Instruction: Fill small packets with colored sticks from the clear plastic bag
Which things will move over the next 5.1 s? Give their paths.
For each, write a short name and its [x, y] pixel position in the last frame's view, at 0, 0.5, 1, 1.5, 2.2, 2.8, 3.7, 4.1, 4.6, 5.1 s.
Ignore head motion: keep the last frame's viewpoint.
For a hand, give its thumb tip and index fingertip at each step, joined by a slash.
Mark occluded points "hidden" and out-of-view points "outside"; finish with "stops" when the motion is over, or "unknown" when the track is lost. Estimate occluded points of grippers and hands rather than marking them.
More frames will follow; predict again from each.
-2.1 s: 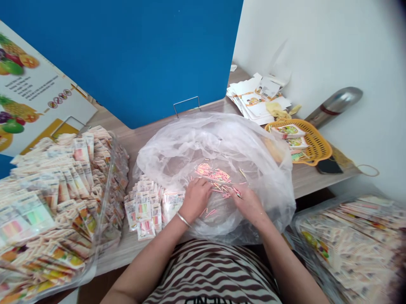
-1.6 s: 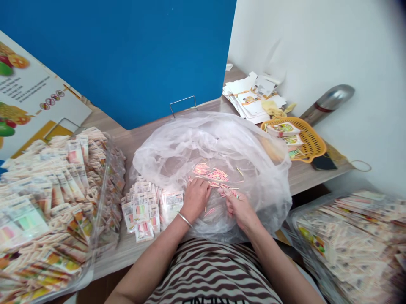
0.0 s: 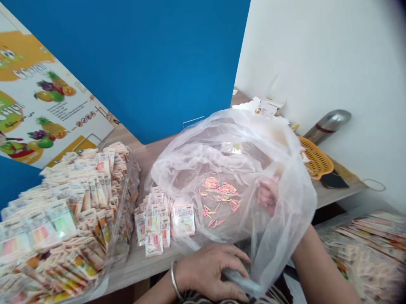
large clear plastic bag: [236, 190] [231, 190] [224, 185] [229, 186] [228, 183] [213, 176] [222, 169] [226, 165] [238, 183] [238, 183]
handful of colored sticks: hidden [321, 204] [238, 218] [211, 235] [227, 233] [209, 213] [215, 232] [207, 271] [274, 258] [245, 267]
left hand: outside/[254, 289] outside/[246, 275] [185, 242]/[197, 239] [194, 258]/[192, 230] [204, 221]/[202, 207] [192, 203]/[206, 207] unknown

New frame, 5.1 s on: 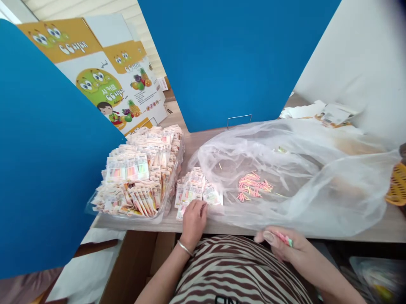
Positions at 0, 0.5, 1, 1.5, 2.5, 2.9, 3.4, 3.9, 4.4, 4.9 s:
handful of colored sticks: [284, 239] [220, 191] [225, 193] [232, 193] [235, 184] [228, 186] [217, 191] hidden hidden hidden
left hand: [205, 204]/[207, 203] [216, 213]/[217, 211] [213, 197]/[210, 194] [209, 199]/[211, 198] [225, 201]/[215, 205] [224, 195]/[223, 202] [210, 192]/[216, 200] [204, 203]/[205, 196] [189, 201]/[187, 193] [195, 204]/[175, 187]
right hand: [264, 230]/[256, 244] [218, 193]/[220, 188] [222, 192]/[218, 191] [223, 194]/[223, 185] [235, 168]/[222, 176] [220, 178]/[211, 188] [224, 192]/[222, 195] [212, 198]/[211, 201] [190, 182]/[194, 172] [186, 191]/[184, 188]

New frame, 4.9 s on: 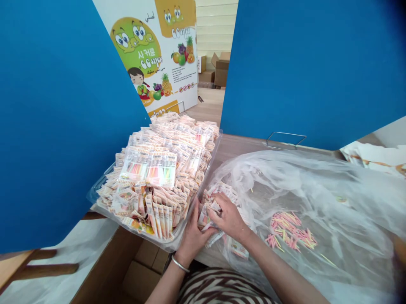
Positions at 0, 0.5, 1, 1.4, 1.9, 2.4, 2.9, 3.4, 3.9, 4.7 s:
bunch of filled stick packets: [210, 213] [210, 212] [209, 220] [210, 218] [210, 218] [218, 232] [220, 225] [219, 223] [216, 226] [206, 232]
left hand: [214, 226]/[196, 198] [212, 223]/[196, 201] [216, 235]/[195, 203] [214, 229]/[202, 208] [215, 230]/[204, 208] [212, 225]/[202, 205] [219, 236]/[206, 202] [218, 234]/[201, 203] [219, 237]/[205, 210] [211, 237]/[207, 225]
right hand: [210, 210]/[208, 205] [213, 204]/[217, 187] [209, 219]/[206, 210] [213, 207]/[215, 196] [212, 221]/[209, 223] [230, 234]/[233, 243] [219, 231]/[221, 241] [225, 202]/[224, 200] [227, 215]/[221, 220] [229, 235]/[215, 221]

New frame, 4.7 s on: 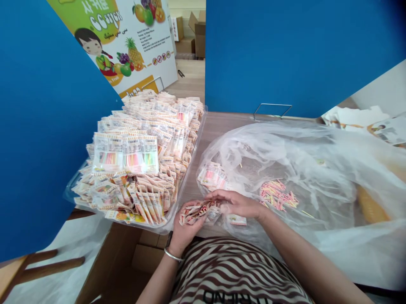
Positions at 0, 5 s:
small bunch of filled stick packets: [213, 177] [223, 176]
left hand: [204, 215]/[199, 205] [219, 178]/[216, 170]
right hand: [220, 211]/[206, 200] [228, 178]/[224, 169]

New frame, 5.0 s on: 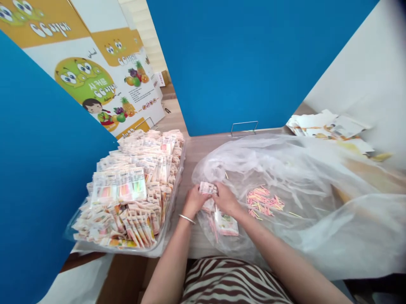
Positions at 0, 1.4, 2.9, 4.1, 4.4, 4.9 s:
large clear plastic bag: [297, 198] [297, 198] [297, 198] [288, 200] stops
small bunch of filled stick packets: [207, 193] [289, 220] hidden hidden hidden hidden
left hand: [209, 196]/[205, 188] [298, 244]/[286, 219] [243, 249]/[242, 246] [194, 222]/[195, 227] [200, 254]/[207, 250] [199, 260]/[202, 256]
right hand: [215, 194]/[212, 186] [300, 235]/[291, 226] outside/[369, 294] unknown

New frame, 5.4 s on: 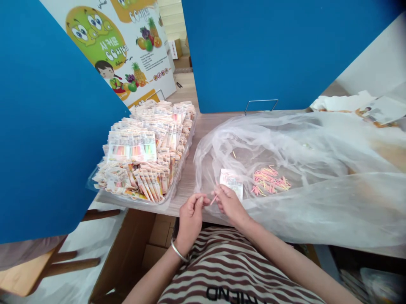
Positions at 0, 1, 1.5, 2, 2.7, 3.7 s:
a few colored sticks: [213, 200] [208, 189] [211, 190] [210, 198] [242, 168] [238, 151]
left hand: [203, 197]/[203, 197] [193, 193]/[189, 190] [193, 196]/[192, 194] [194, 196]/[195, 195] [227, 178]/[237, 182] [229, 188]/[218, 173]
right hand: [213, 187]/[215, 196] [204, 188]/[210, 196] [206, 189]/[213, 196] [202, 199]/[210, 205] [239, 167]/[237, 180] [240, 152]/[238, 157]

